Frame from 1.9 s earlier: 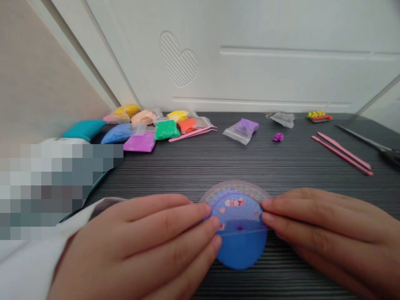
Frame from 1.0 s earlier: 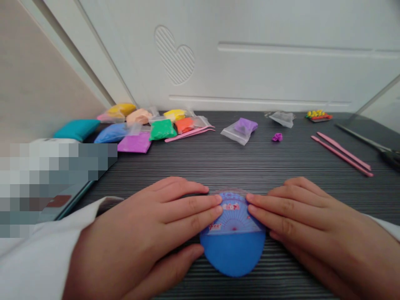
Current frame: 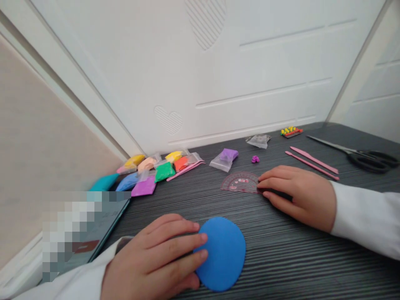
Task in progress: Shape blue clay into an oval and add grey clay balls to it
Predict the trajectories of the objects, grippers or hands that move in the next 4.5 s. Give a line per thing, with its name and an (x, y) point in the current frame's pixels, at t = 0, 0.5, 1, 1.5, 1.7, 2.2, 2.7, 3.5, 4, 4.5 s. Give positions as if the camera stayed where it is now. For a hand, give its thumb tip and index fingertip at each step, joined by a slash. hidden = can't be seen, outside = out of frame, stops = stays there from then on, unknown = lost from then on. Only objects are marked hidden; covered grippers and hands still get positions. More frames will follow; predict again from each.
clear pink plastic protractor: (241, 182) (241, 182) (238, 184) (238, 184) (238, 184) (238, 184) (259, 193) (278, 203) (262, 241) (258, 240)
left hand: (194, 268)/(208, 256) (187, 288)/(211, 286) outside/(229, 265) outside/(224, 257) outside/(216, 239) outside/(212, 225) (200, 266)/(210, 216) (199, 276)/(215, 229) (195, 267)/(212, 226) unknown
right hand: (267, 193)/(256, 191) (267, 194)/(256, 192) (253, 198)/(239, 181) (266, 296)/(229, 253) outside/(229, 252) (259, 215)/(241, 188) (278, 194)/(265, 188) (298, 200)/(272, 203) (263, 250)/(268, 253) (266, 256)/(269, 269)

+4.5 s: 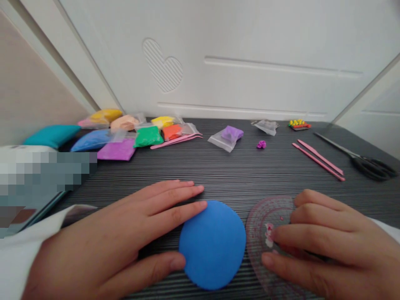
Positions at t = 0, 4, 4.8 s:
flat blue clay disc: hidden (214, 182) (242, 198)
clear pink plastic protractor: (273, 238) (269, 234) (284, 178)
right hand: (275, 256)/(273, 268) (279, 243)/(288, 247) (291, 187)/(291, 192)

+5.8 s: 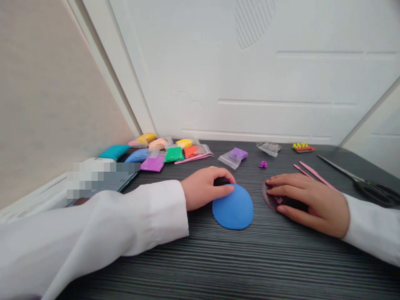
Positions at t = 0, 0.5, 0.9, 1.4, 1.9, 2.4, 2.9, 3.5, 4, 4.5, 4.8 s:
clear pink plastic protractor: (275, 195) (276, 200) (278, 200) (277, 184) (247, 191) (238, 202) (237, 208) (238, 210) (243, 200) (238, 165) (244, 204)
left hand: (235, 190)/(236, 187) (236, 196)/(239, 179) (237, 191)/(240, 180) (234, 190)/(237, 177) (238, 180)/(241, 176) (228, 188)/(232, 182) (225, 207)/(227, 189) (226, 207)/(227, 192) (228, 207)/(229, 183) (224, 193)/(230, 204) (212, 171)/(219, 167)
right hand: (281, 207)/(268, 195) (278, 209)/(267, 191) (277, 211)/(269, 187) (281, 190)/(274, 169) (263, 199)/(240, 192) (262, 218)/(251, 210) (264, 226)/(249, 218) (263, 227)/(248, 219) (273, 216)/(255, 205) (251, 157)/(242, 170) (239, 182)/(234, 185)

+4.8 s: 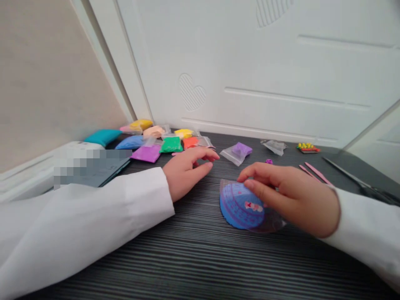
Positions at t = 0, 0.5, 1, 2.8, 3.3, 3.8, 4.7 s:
clear pink plastic protractor: (252, 206) (244, 213) (244, 212) (245, 232) hidden hidden (245, 214)
left hand: (215, 166)/(223, 161) (218, 174)/(226, 170) (218, 175)/(226, 171) (231, 211)/(246, 197) (229, 205)/(244, 196) (226, 197)/(242, 196) (226, 196)/(241, 190)
right hand: (248, 180)/(241, 183) (241, 193)/(242, 193) (240, 195)/(246, 193) (263, 244)/(250, 233) unknown

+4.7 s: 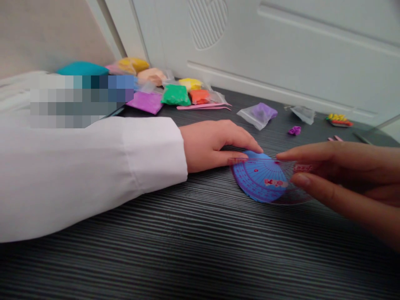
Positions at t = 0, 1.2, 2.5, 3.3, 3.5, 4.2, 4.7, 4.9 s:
clear pink plastic protractor: (274, 180) (263, 180) stops
left hand: (246, 160)/(262, 156) (253, 187)/(270, 156) (251, 209)/(275, 201) (252, 203)/(265, 198) (256, 204)/(265, 196) (241, 197)/(261, 198) (245, 184)/(275, 156) (245, 186)/(266, 162)
right hand: (299, 185)/(277, 157) (278, 176)/(270, 162) (306, 204)/(282, 196) (299, 199)/(276, 188) (297, 196)/(277, 188) (284, 202)/(285, 171) (287, 205)/(288, 170) (284, 199)/(284, 166)

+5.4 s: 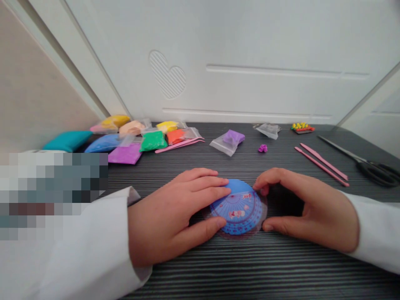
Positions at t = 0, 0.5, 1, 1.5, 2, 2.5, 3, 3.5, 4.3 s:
clear pink plastic protractor: (238, 213) (238, 213) (237, 215) (241, 182) (234, 196) stops
left hand: (222, 222)/(232, 196) (221, 221)/(232, 196) (221, 221)/(234, 197) (214, 178)/(219, 161) (219, 202)/(227, 188) (211, 202)/(235, 202) (215, 215)/(234, 211) (218, 232)/(240, 212) (219, 258)/(249, 225)
right hand: (262, 219)/(257, 191) (268, 215)/(258, 188) (267, 203)/(263, 189) (267, 175)/(269, 167) (258, 183)/(251, 181) (267, 204)/(241, 197) (266, 210)/(241, 207) (269, 204)/(240, 200) (267, 194)/(244, 187)

